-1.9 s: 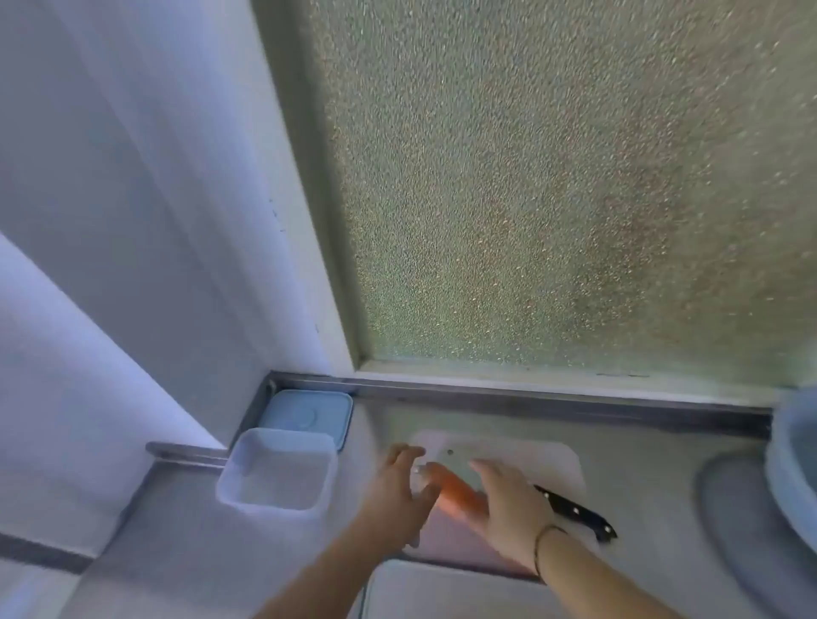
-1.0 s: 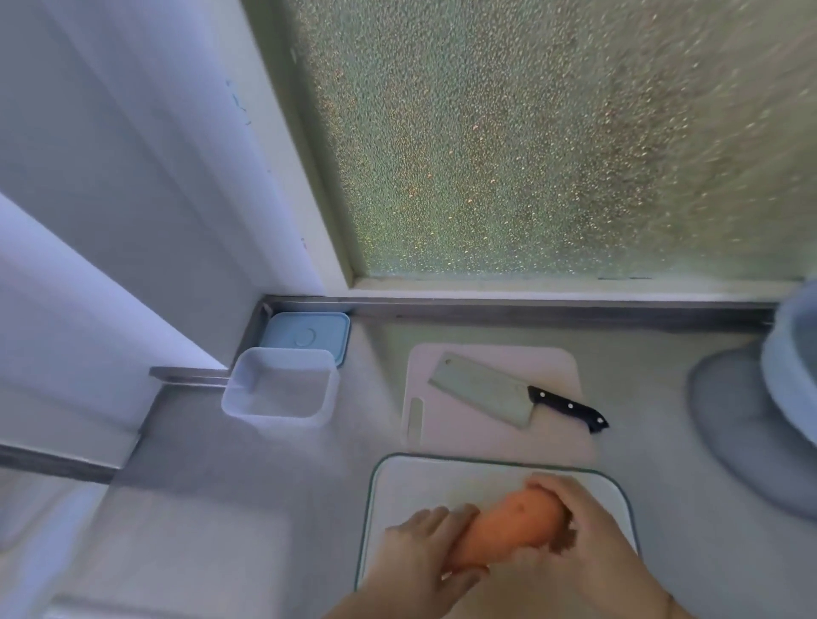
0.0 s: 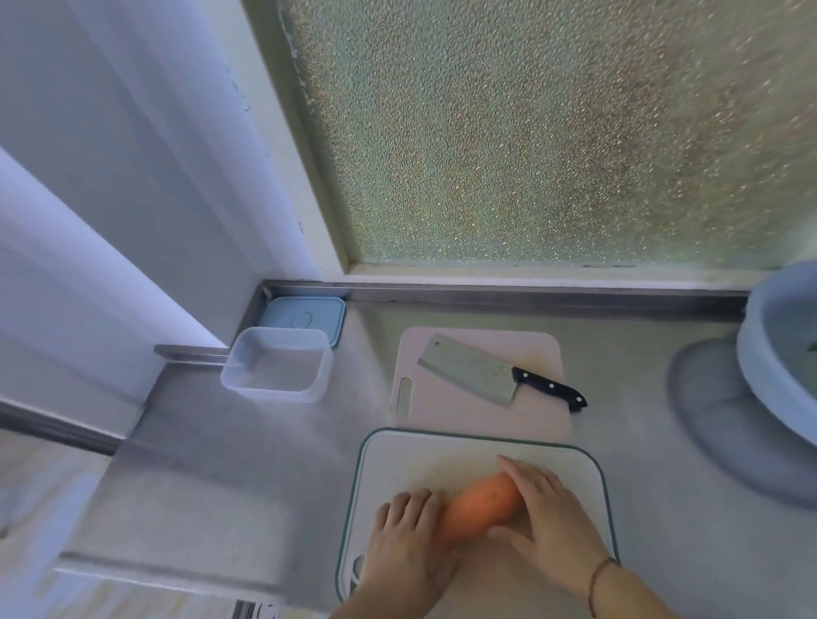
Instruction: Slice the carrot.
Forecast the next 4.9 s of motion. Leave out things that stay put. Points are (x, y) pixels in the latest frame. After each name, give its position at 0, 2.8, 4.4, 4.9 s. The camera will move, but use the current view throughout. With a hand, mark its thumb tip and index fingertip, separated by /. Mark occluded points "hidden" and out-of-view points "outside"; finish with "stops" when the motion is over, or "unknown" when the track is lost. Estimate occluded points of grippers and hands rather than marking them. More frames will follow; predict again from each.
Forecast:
black-handled cleaver: (498, 374) (588, 579) (606, 514) hidden
left hand: (464, 574)/(445, 507) (518, 554)/(537, 514) (531, 565)/(528, 512) unknown
right hand: (485, 526)/(496, 451) (560, 580)/outside (590, 565)/(583, 617) unknown

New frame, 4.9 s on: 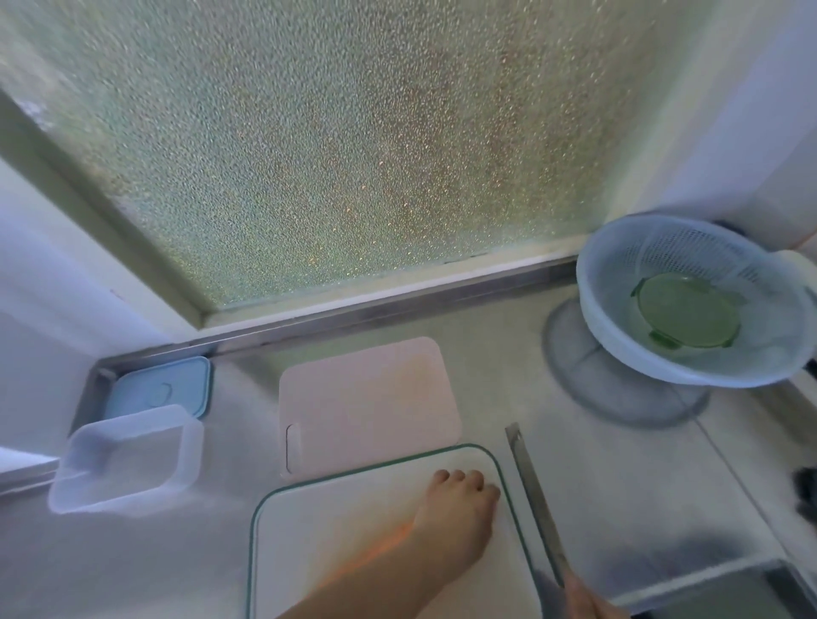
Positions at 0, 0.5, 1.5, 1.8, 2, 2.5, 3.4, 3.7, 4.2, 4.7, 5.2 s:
large carrot: (377, 553) (377, 553) (351, 574) (350, 570) stops
black-handled cleaver: hidden hidden (431, 549) (437, 559) (439, 585) (435, 580) (407, 513) (406, 505) (434, 573) (413, 540) (413, 530)

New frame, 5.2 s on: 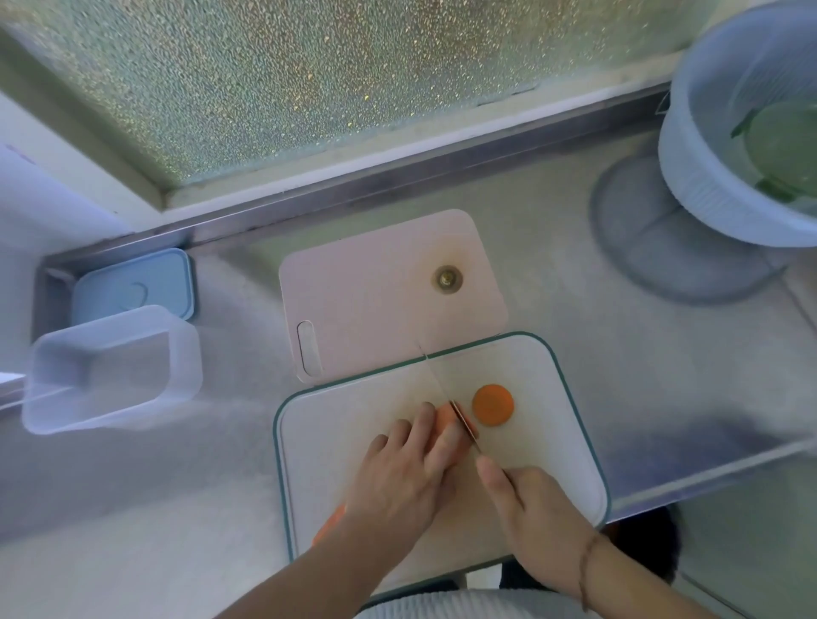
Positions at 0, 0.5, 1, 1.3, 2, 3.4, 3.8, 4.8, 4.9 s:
black-handled cleaver: (467, 430) (480, 457) (466, 437) (499, 495) (471, 447) (472, 483) (450, 435) (451, 415) (460, 429)
round carrot slice: hidden hidden hidden hidden hidden hidden hidden (433, 343) (459, 323)
left hand: (449, 472)/(448, 425) (447, 477)/(445, 424) (449, 471)/(443, 424) (446, 473)/(444, 426) (444, 467)/(441, 416) (435, 470)/(436, 421) (434, 467)/(435, 418) (432, 482)/(433, 426) (433, 482)/(436, 428)
right hand: (481, 450)/(490, 504) (516, 496)/(513, 536) (476, 465)/(487, 528) (422, 441)/(421, 436) (498, 488)/(496, 548) (489, 540)/(504, 580) (461, 463)/(462, 519) (469, 445)/(476, 507) (480, 449)/(496, 518)

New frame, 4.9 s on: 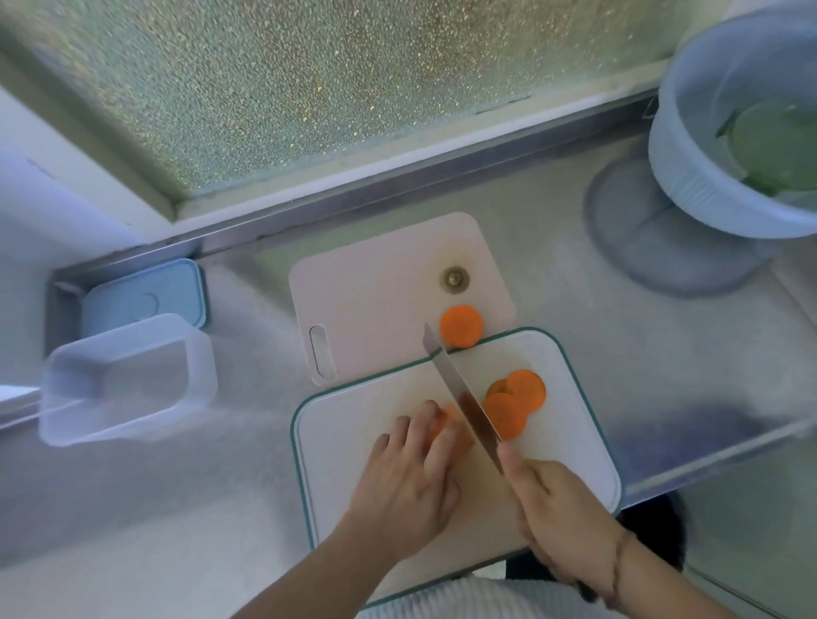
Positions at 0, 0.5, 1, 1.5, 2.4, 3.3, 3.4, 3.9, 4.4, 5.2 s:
black-handled cleaver: (480, 420) (506, 470) (497, 480) (502, 483) (488, 472) (486, 468) (490, 476) (467, 445) (482, 479) (494, 418)
left hand: (454, 475)/(453, 422) (450, 471)/(449, 420) (448, 464)/(446, 415) (445, 469)/(447, 420) (453, 466)/(445, 417) (448, 474)/(449, 431) (445, 468)/(447, 427) (442, 450)/(436, 407) (452, 459)/(434, 409) (449, 469)/(436, 413)
right hand: (502, 437)/(520, 504) (539, 523)/(534, 589) (535, 508)/(518, 507) (543, 495)/(559, 564) (502, 521)/(495, 580) (527, 501)/(511, 553) (517, 521)/(506, 553) (487, 475)/(498, 531) (505, 513)/(514, 571) (514, 423)/(536, 488)

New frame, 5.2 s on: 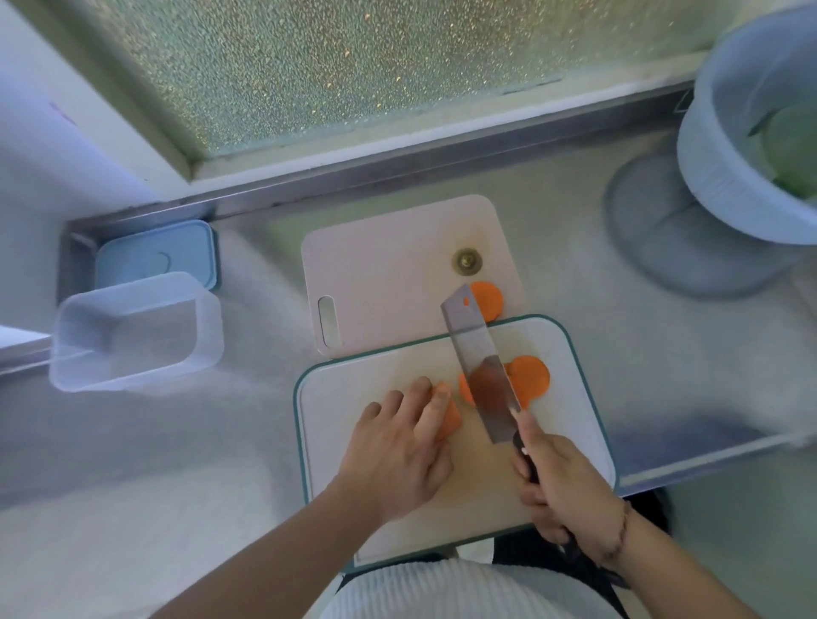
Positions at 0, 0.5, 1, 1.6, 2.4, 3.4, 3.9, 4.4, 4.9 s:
large carrot: (401, 438) (396, 437) (396, 432) (389, 429) (388, 436) (398, 430) (376, 396) (376, 396) (358, 420)
black-handled cleaver: (497, 400) (473, 433) (463, 437) (447, 408) (453, 418) (572, 378) (598, 376) (590, 371) (500, 444)
overlapping carrot slices: (513, 382) (513, 382) (513, 382) (513, 382) (513, 382) (513, 382) (524, 377) (477, 365) (477, 365)
left hand: (446, 446)/(438, 392) (439, 440)/(433, 397) (434, 439)/(431, 395) (428, 438)/(427, 391) (432, 438)/(429, 391) (458, 430)/(438, 374) (525, 414)/(539, 354) (489, 355)/(477, 299) (384, 421)/(366, 378)
right hand: (517, 405)/(532, 471) (503, 469)/(509, 527) (490, 486)/(476, 515) (470, 445)/(467, 510) (459, 450)/(460, 501) (601, 400)/(592, 468) (626, 403)/(619, 470) (614, 399)/(625, 465) (524, 464)/(531, 507)

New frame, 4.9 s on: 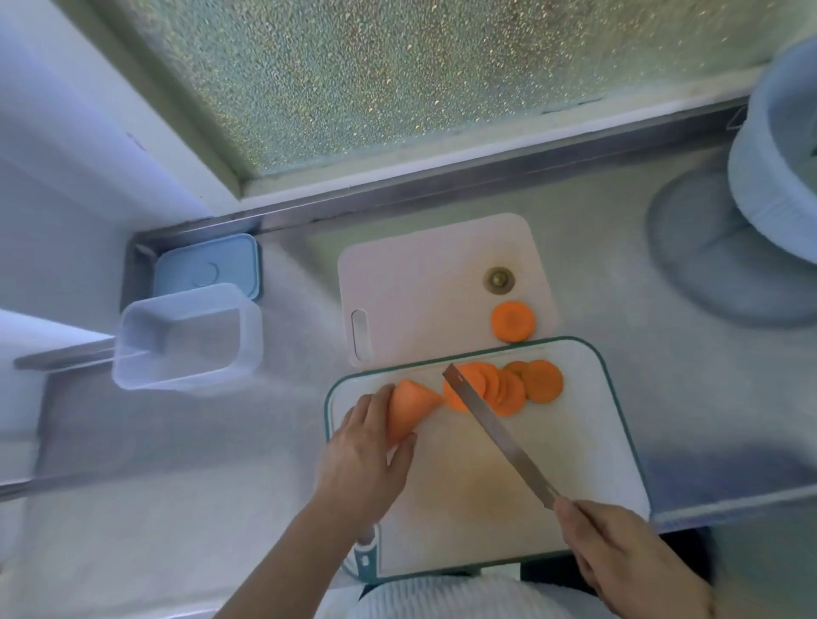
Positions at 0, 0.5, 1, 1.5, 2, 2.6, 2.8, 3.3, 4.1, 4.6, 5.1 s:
large carrot: (386, 435) (416, 473) (415, 478) (408, 469) (411, 472) (411, 471) (407, 466) (401, 466) stops
black-handled cleaver: (526, 470) (508, 482) (513, 468) (493, 463) (491, 466) (493, 471) (490, 465) (508, 494) (495, 484) (505, 501) (472, 439)
left hand: (410, 437)/(394, 392) (454, 486)/(445, 442) (449, 469)/(441, 424) (447, 455)/(429, 422) (453, 474)/(437, 432) (454, 472)/(437, 421) (448, 462)/(433, 428) (442, 459)/(439, 433) (440, 461)/(443, 431) (438, 465)/(441, 434) (446, 455)/(439, 429)
right hand: (550, 494)/(557, 537) (530, 508)/(568, 556) (536, 490)/(572, 542) (520, 493)/(554, 545) (509, 495)/(541, 541) (517, 499)/(546, 545) (514, 497)/(546, 544) (535, 524)/(563, 578) (540, 530)/(532, 553) (564, 569)/(527, 555) (499, 464)/(530, 520)

